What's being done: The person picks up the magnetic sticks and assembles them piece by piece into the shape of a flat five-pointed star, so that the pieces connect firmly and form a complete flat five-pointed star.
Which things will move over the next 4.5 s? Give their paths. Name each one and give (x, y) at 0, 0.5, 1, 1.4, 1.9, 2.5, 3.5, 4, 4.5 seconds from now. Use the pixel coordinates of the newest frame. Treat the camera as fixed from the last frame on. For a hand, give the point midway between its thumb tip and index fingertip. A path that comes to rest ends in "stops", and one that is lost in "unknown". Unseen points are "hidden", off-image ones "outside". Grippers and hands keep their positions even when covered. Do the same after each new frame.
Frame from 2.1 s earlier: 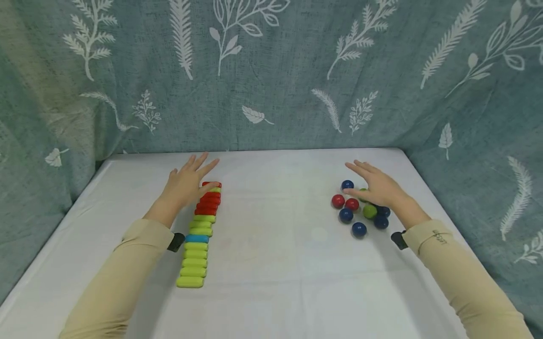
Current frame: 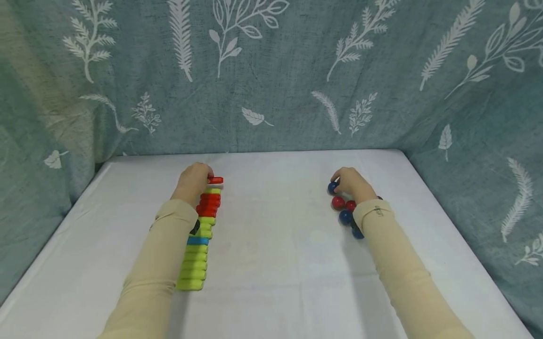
red magnetic stick: (215, 180) (224, 184) (245, 195) (255, 200) (265, 201) (267, 204) (269, 212) stops
dark blue magnetic ball: (333, 188) (314, 190) (296, 195) (288, 197) (282, 199) stops
left hand: (202, 180) (211, 182) (232, 193) (243, 197) (252, 199) (254, 202) (220, 189) (198, 187) (199, 189)
right hand: (321, 186) (303, 188) (285, 192) (274, 195) stops

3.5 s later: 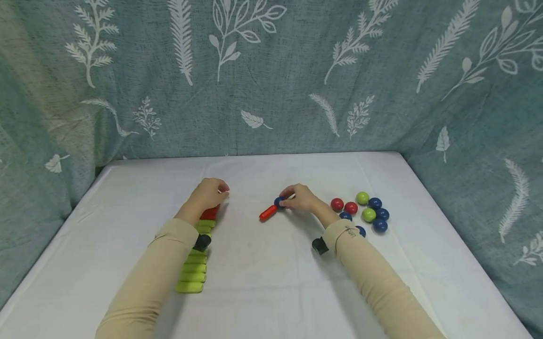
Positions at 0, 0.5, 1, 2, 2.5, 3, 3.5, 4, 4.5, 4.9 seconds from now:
red magnetic stick: (268, 214) (271, 214) (272, 216) (272, 216) (273, 216) (274, 216) (274, 217) (279, 216) stops
dark blue magnetic ball: (280, 202) (280, 202) (280, 203) (280, 203) (280, 202) (281, 202) (280, 202) (278, 200) (272, 201) (267, 202)
lime green magnetic stick: (211, 193) (211, 193) (213, 194) (226, 190) (252, 196) (266, 200) (267, 202) (266, 204) (266, 210) (263, 218)
left hand: (220, 191) (198, 190) (199, 191) (213, 189) (239, 194) (252, 198) (256, 201) stops
right hand: (270, 199) (270, 199) (271, 199) (270, 199) (271, 198) (271, 199) (270, 199) (276, 196) (296, 191) (313, 191)

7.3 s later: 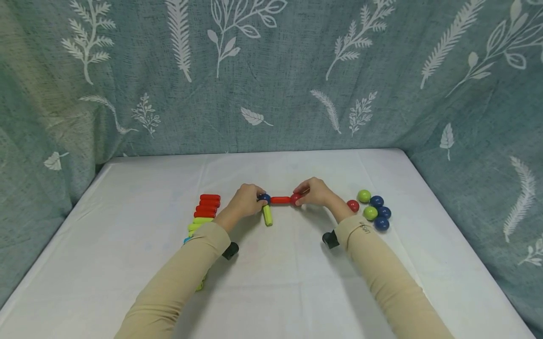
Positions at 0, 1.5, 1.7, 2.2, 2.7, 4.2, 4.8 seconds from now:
red magnetic stick: (281, 201) (270, 201) (269, 202) (263, 206) (262, 206) (263, 211) (263, 211)
dark blue magnetic ball: (265, 200) (262, 212) (263, 215) (264, 222) stops
lime green magnetic stick: (268, 216) (278, 220) (279, 219) (281, 220) (280, 221) stops
red magnetic ball: (296, 199) (278, 191) (274, 191) (263, 193) stops
red magnetic stick: (210, 197) (210, 197) (210, 197) (210, 197) (210, 197) (211, 192) (253, 182)
left hand: (257, 198) (254, 211) (255, 214) (255, 217) (253, 214) (200, 191) (239, 183)
right hand: (284, 197) (283, 204) (279, 212) (275, 218) (275, 219) stops

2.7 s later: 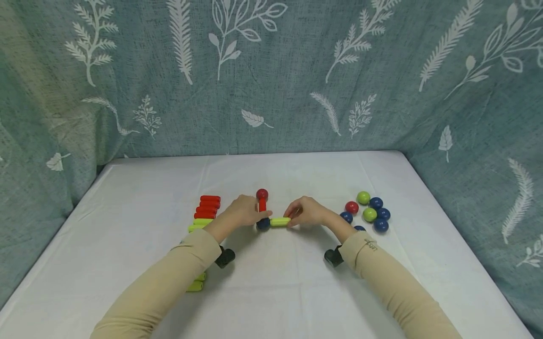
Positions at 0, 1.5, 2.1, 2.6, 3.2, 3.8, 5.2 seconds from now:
red magnetic stick: (262, 207) (263, 212) (263, 212) (263, 212) (263, 212) (265, 212) (277, 218)
dark blue magnetic ball: (263, 223) (263, 227) (263, 227) (263, 227) (263, 227) (273, 226) (293, 219)
red magnetic ball: (262, 195) (263, 198) (263, 198) (263, 198) (260, 198) (258, 199) (260, 216)
red magnetic stick: (210, 199) (212, 193) (253, 184) (275, 187) (276, 193) (269, 195) (258, 201)
left hand: (253, 215) (200, 192) (240, 184) (261, 188) (262, 193) (252, 198) (253, 215)

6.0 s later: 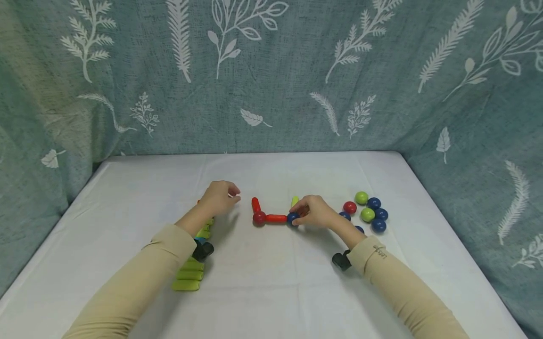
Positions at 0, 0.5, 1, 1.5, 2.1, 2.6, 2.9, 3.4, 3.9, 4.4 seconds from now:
red magnetic stick: (206, 202) (206, 202) (211, 201) (224, 196) (212, 200) stops
left hand: (230, 196) (196, 197) (196, 200) (208, 198) (196, 199) (194, 199) (209, 195) (247, 213) (249, 216) (249, 218)
right hand: (280, 216) (280, 216) (278, 216) (279, 216) (279, 216) (279, 215) (286, 210) (317, 189) (347, 187) (347, 192)

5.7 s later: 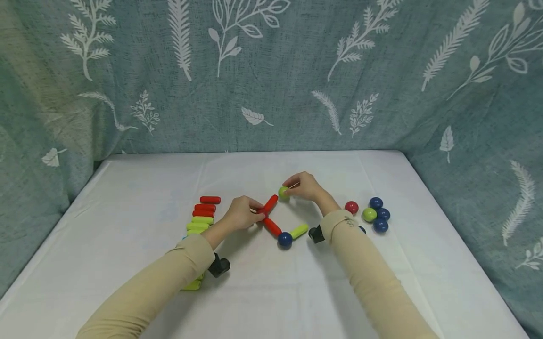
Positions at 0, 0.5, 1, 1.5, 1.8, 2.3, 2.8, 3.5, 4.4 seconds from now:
dark blue magnetic ball: (285, 240) (286, 240) (294, 230) (299, 225) stops
lime green magnetic stick: (300, 232) (299, 231) (301, 219) (301, 210) (299, 206) stops
red magnetic stick: (210, 200) (210, 200) (210, 200) (210, 200) (210, 200) (210, 200) (211, 200) (226, 184) (270, 186)
lime green magnetic ball: (284, 193) (280, 192) (268, 191) (260, 194) stops
left hand: (255, 211) (256, 211) (254, 215) (255, 219) (255, 219) (242, 209) (198, 196) (214, 186) (257, 188)
right hand: (273, 189) (271, 188) (278, 194) (283, 212) (286, 220) stops

